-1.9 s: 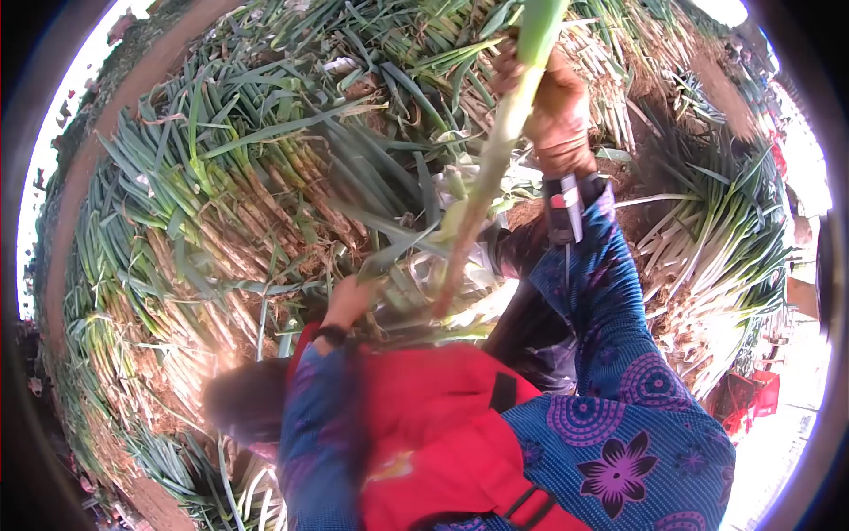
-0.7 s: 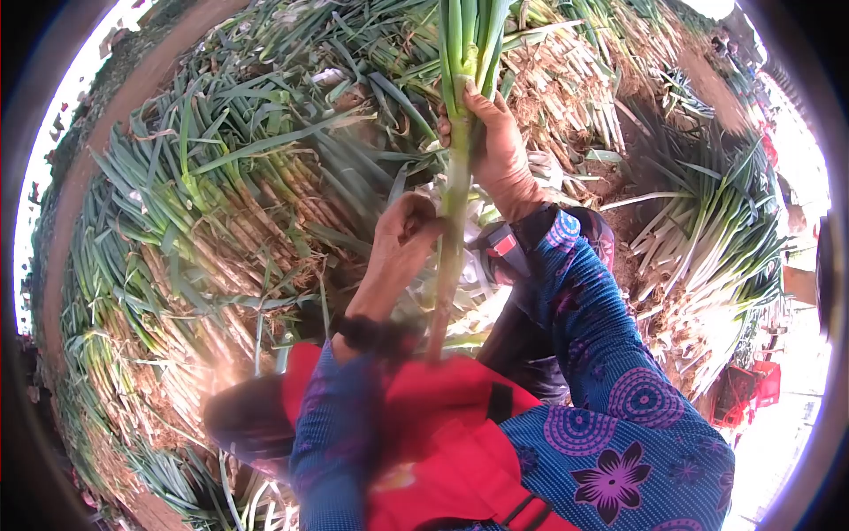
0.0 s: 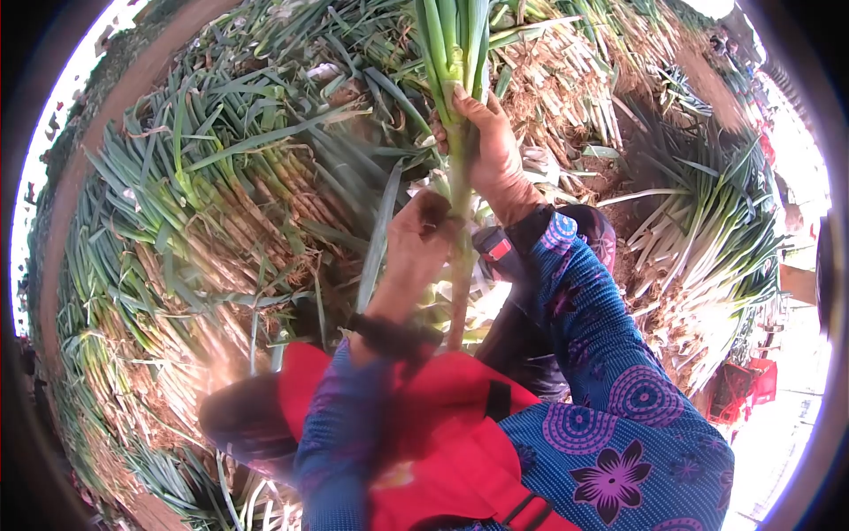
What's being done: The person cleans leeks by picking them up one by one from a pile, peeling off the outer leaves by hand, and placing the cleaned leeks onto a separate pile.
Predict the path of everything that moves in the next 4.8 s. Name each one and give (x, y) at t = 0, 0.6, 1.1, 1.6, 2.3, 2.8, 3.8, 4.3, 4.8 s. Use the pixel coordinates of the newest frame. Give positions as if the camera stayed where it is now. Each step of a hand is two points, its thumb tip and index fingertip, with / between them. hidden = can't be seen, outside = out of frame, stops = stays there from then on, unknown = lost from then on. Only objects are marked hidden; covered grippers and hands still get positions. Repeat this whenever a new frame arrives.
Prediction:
long leek with green leaves: (460, 166) (507, 147) (535, 145) (517, 154) (507, 154) (531, 162) (543, 136) (520, 174) (538, 177)
left hand: (456, 224)/(449, 214) (300, 294)/(294, 293) (265, 295)/(258, 289) (470, 222)/(495, 238) (451, 230)/(458, 228) (356, 241)/(364, 241) (459, 232)/(478, 230) (467, 241)/(470, 239) (323, 302)/(326, 303)
right hand: (463, 91)/(450, 90) (567, 64)/(552, 65) (625, 83)/(596, 73) (590, 64)/(535, 53) (578, 66)/(516, 62) (625, 77)/(568, 58) (610, 59)/(577, 51) (564, 63)/(557, 68) (573, 50)/(562, 51)

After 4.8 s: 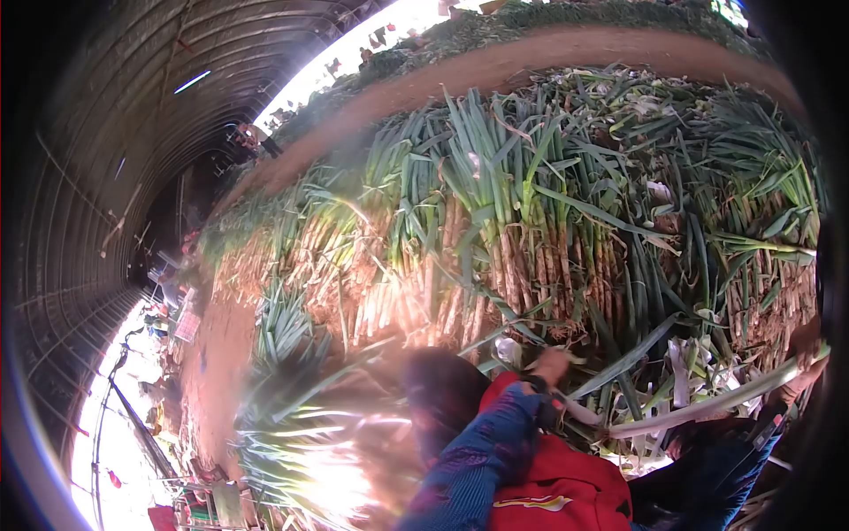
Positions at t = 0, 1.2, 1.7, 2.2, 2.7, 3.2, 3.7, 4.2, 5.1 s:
long leek with green leaves: (756, 388) (732, 318) (731, 341) (749, 336) (760, 324) (763, 329) (773, 333) (769, 335) (778, 357)
left hand: (560, 365)/(560, 368) (731, 333)/(731, 317) (723, 342)/(726, 343) (719, 345)/(716, 333) (739, 349)/(735, 339) (745, 344)/(745, 341) (743, 347)/(742, 343) (754, 336)/(756, 340) (576, 329)/(574, 322)
right hand: (813, 310)/(808, 309) (778, 314)/(763, 293) (760, 314)/(749, 296) (761, 318)/(752, 311) (765, 324)/(763, 317) (773, 323)/(771, 313) (785, 328)/(781, 317) (793, 323)/(790, 308) (811, 342)/(809, 329)

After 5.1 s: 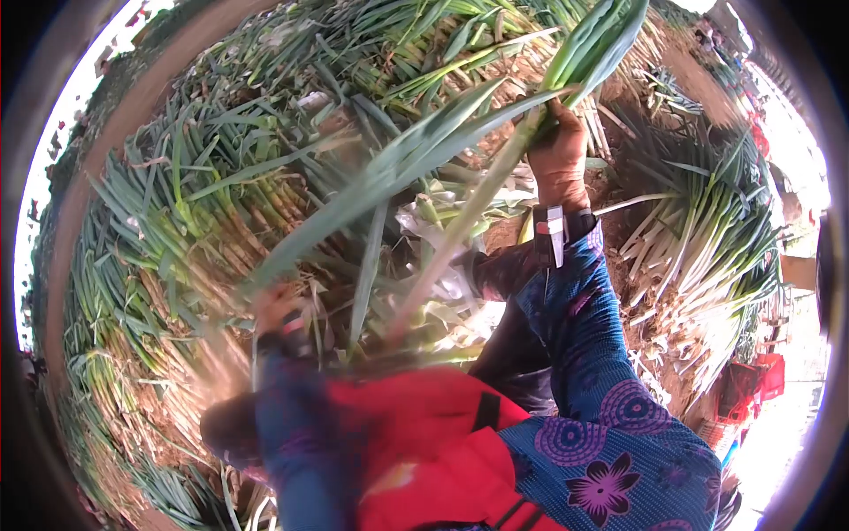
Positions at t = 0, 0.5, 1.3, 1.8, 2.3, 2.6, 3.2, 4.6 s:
long leek with green leaves: (515, 146) (446, 153) (434, 177) (447, 162) (382, 183) (328, 193) (307, 211) (286, 258)
left hand: (290, 293)/(283, 289) (372, 295)/(365, 272) (394, 242)/(392, 236) (318, 280)/(306, 258) (393, 164)/(386, 157) (330, 163)/(321, 158) (314, 183)/(296, 182) (282, 249)/(276, 238)
right hand: (556, 102)/(541, 93) (468, 111)/(450, 104) (445, 122)/(432, 119) (474, 108)/(445, 104) (404, 144)/(369, 147) (363, 194)/(357, 186) (351, 240)/(350, 224) (326, 261)/(324, 256)

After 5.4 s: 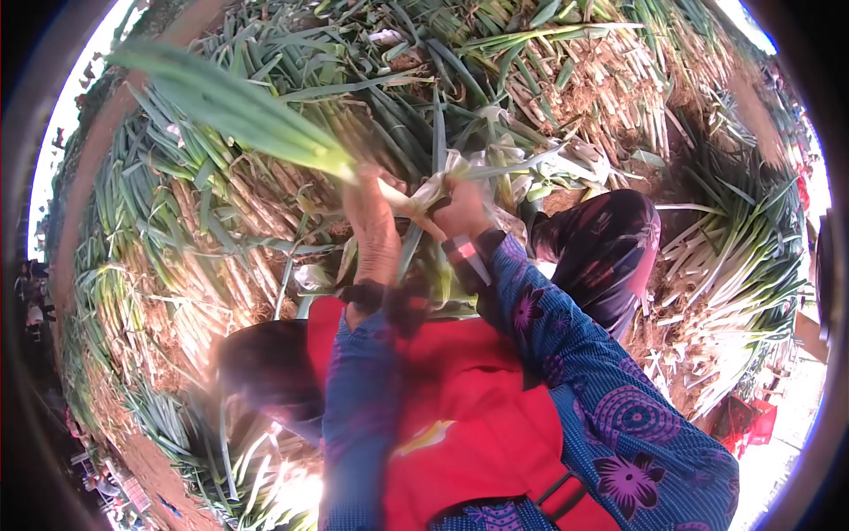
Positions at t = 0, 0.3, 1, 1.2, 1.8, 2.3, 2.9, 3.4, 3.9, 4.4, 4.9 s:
long leek with green leaves: (361, 179) (277, 202) (218, 282) (193, 329) (206, 266) (188, 234) (264, 237) (266, 244) (258, 237) (258, 248) (239, 248)
outer leek leaf with white sheath: (444, 183) (418, 170) (483, 141) (559, 149) hidden hidden hidden hidden hidden hidden hidden
left hand: (366, 169)/(375, 171) (255, 195)/(288, 189) (148, 328)/(166, 308) (134, 369)/(145, 354) (143, 265)/(165, 261) (192, 242)/(218, 224) (246, 223)/(261, 220) (244, 217)/(252, 225) (237, 231)/(249, 218) (239, 238)/(249, 231) (232, 236)/(235, 234)
right hand: (435, 182)/(426, 179) (400, 192)/(401, 182) (487, 127)/(487, 124) (595, 85)/(591, 86) (375, 254)/(362, 220) (377, 285)/(376, 268) (390, 295)/(388, 283) (373, 303)/(378, 285) (378, 285)/(380, 274) (387, 308)/(390, 287) (381, 323)/(374, 319)

